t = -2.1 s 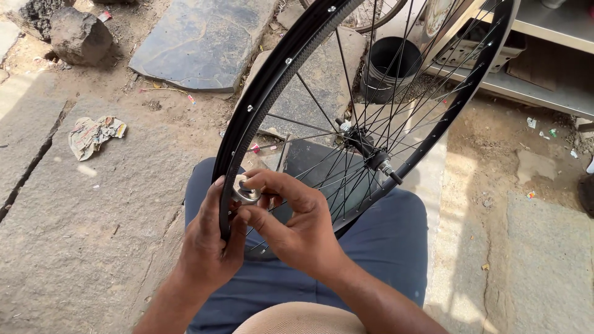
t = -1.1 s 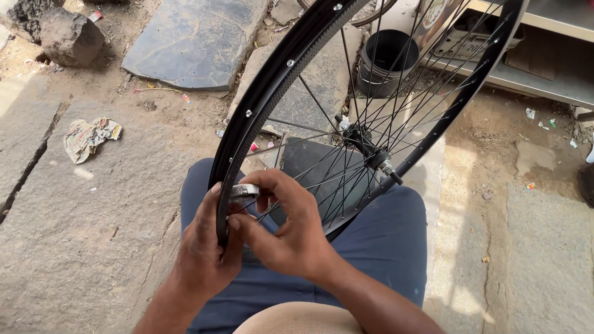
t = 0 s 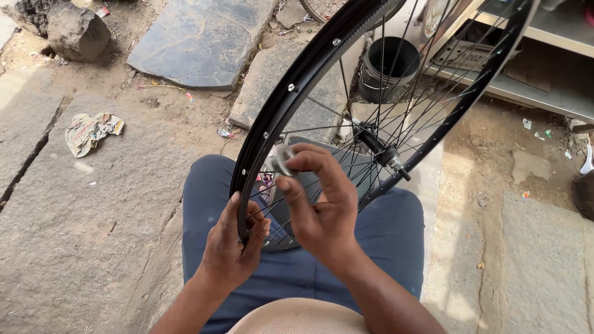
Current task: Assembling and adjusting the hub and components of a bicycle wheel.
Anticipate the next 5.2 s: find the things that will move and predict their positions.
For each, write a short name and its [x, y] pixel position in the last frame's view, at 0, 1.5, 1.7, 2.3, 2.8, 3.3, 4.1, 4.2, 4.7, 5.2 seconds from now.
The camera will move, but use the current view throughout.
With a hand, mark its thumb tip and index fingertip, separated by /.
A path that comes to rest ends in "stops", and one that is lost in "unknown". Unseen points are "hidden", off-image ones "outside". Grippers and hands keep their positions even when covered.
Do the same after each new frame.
black spoked bicycle wheel: [373, 142] [372, 150] [381, 142] [362, 141] [370, 157] [379, 139] [390, 146] [392, 148] [395, 153] [388, 150]
round silver spoke wrench: [281, 160] [282, 164] [322, 186] [356, 174] [323, 219] [308, 212] [282, 199] [284, 205] [287, 210] [339, 188]
left hand: [265, 227]/[233, 196] [269, 205]/[255, 137] [291, 225]/[252, 154] [277, 209]/[277, 176] [279, 219]/[292, 200] [255, 205]/[258, 169] [243, 204]/[256, 163] [246, 216]/[256, 165] [276, 234]/[249, 216] [265, 217]/[246, 182]
right hand: [275, 188]/[287, 169] [281, 177]/[279, 142] [291, 166]/[296, 150] [352, 181]/[356, 164] [319, 218]/[332, 195] [293, 194]/[281, 194] [281, 231]/[294, 203] [276, 234]/[289, 205] [284, 202]/[288, 191] [321, 208]/[337, 188]

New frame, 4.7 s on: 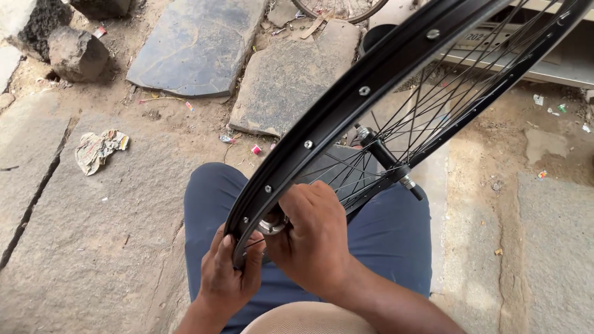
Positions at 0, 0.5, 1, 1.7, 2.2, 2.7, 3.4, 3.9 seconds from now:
black spoked bicycle wheel: [382, 153] [373, 152] [357, 144] [362, 140] [368, 133] [366, 149] [368, 140] [375, 129]
round silver spoke wrench: [271, 224] [315, 204] [232, 187] [238, 192] [262, 194] [321, 224] [328, 213] [327, 215]
left hand: [265, 246]/[228, 236] [250, 232]/[221, 201] [244, 227]/[205, 190] [245, 231]/[206, 196] [263, 233]/[235, 214] [282, 249]/[279, 217] [295, 247]/[298, 201] [298, 242]/[300, 198]
right hand: [268, 214]/[270, 204] [296, 229]/[314, 204] [238, 184]/[235, 180] [232, 212]/[237, 193] [258, 217]/[263, 186] [314, 228]/[320, 210] [311, 205]/[310, 182] [310, 206]/[302, 191]

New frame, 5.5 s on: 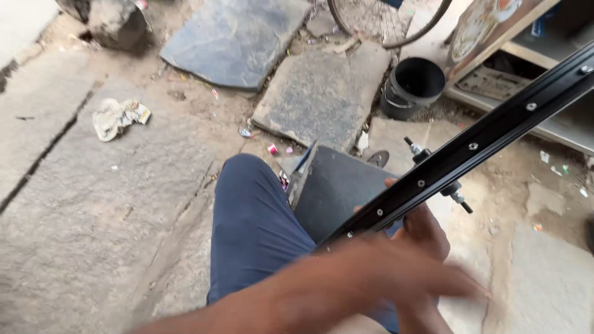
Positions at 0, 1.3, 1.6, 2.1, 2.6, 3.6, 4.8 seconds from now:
black spoked bicycle wheel: [438, 173] [413, 181] [412, 179] [409, 180] [410, 179] [415, 181] [412, 175]
round silver spoke wrench: hidden [308, 187] [310, 192] [304, 196] [305, 204] [330, 193] [325, 202]
left hand: [401, 328]/[420, 248] [275, 210]/[292, 176] [277, 214]/[295, 177] [274, 217]/[290, 180] [275, 221]/[293, 183] [279, 225]/[300, 190] [290, 216]/[287, 183]
right hand: [366, 222]/[390, 191] [307, 201]/[315, 186] [311, 201]/[312, 182] [301, 207]/[306, 183] [304, 219]/[309, 197] [319, 190]/[325, 181] [323, 218]/[339, 203]

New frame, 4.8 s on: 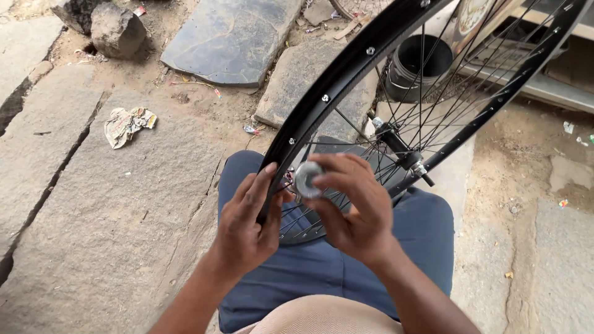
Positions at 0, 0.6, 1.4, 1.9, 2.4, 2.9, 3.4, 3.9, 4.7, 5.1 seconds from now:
black spoked bicycle wheel: [397, 144] [402, 142] [400, 145] [407, 143] [410, 145] [362, 151] [344, 156] [277, 165] [267, 146] [304, 151]
round silver spoke wrench: [309, 179] [294, 171] [294, 175] [304, 164] [343, 169] [384, 174] [427, 178] [353, 184] [239, 192] [231, 212]
left hand: [279, 198]/[270, 163] [271, 197]/[268, 159] [284, 212]/[259, 182] [285, 199]/[277, 165] [293, 212]/[292, 180] [306, 206]/[306, 183] [332, 239]/[325, 213] [304, 245]/[295, 201] [240, 237]/[210, 198] [235, 241]/[212, 209]
right hand: [309, 196]/[323, 178] [294, 177]/[303, 155] [283, 206]/[298, 171] [310, 170]/[317, 154] [314, 177]/[325, 162] [360, 171]/[369, 161] [398, 184]/[406, 176] unknown

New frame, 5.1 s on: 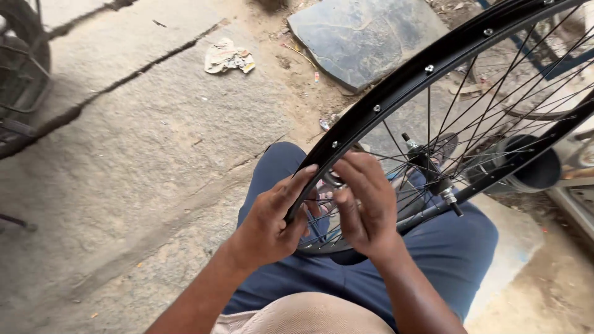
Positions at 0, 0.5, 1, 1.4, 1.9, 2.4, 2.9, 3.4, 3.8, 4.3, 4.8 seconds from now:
black spoked bicycle wheel: [429, 167] [446, 176] [451, 175] [449, 177] [451, 174] [450, 174] [466, 175] [523, 187] [530, 200] [526, 213] [527, 212]
round silver spoke wrench: [333, 178] [325, 181] [330, 184] [326, 191] [333, 189] [330, 190] [336, 195] [380, 251] [395, 277] stops
left hand: [303, 208]/[315, 165] [298, 211]/[305, 168] [301, 216]/[303, 174] [303, 216]/[304, 178] [304, 217]/[307, 180] [306, 215]/[306, 182] [309, 165]/[330, 148] [400, 230]/[416, 234] [416, 244]/[441, 250] [427, 254]/[445, 271] [425, 248]/[447, 263]
right hand: [342, 174]/[343, 154] [320, 183]/[322, 162] [322, 202]/[334, 170] [318, 216]/[321, 171] [331, 215]/[342, 200] [325, 216]/[338, 194] [325, 217]/[336, 196] [372, 270]/[378, 249] [389, 287]/[402, 243] [390, 288]/[403, 252] [389, 288]/[404, 249]

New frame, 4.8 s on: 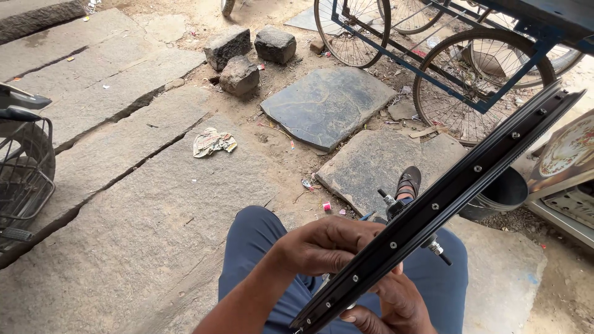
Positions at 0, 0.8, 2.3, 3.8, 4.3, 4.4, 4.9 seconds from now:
black spoked bicycle wheel: [425, 218] [419, 214] [394, 188] [370, 197] [365, 198] [369, 198] [381, 199]
round silver spoke wrench: [350, 306] [346, 304] [277, 233] [270, 239] [271, 244] [270, 250] [274, 253]
left hand: [347, 264]/[370, 273] [345, 262]/[362, 261] [310, 172]/[335, 104] [306, 183]/[321, 114] [309, 186]/[323, 116] [311, 191]/[327, 117] [316, 191]/[337, 119]
right hand: [347, 315]/[349, 274] [343, 314]/[352, 269] [275, 239]/[276, 225] [266, 271]/[266, 226] [271, 257]/[268, 233] [276, 254]/[270, 233] [279, 255]/[274, 234]

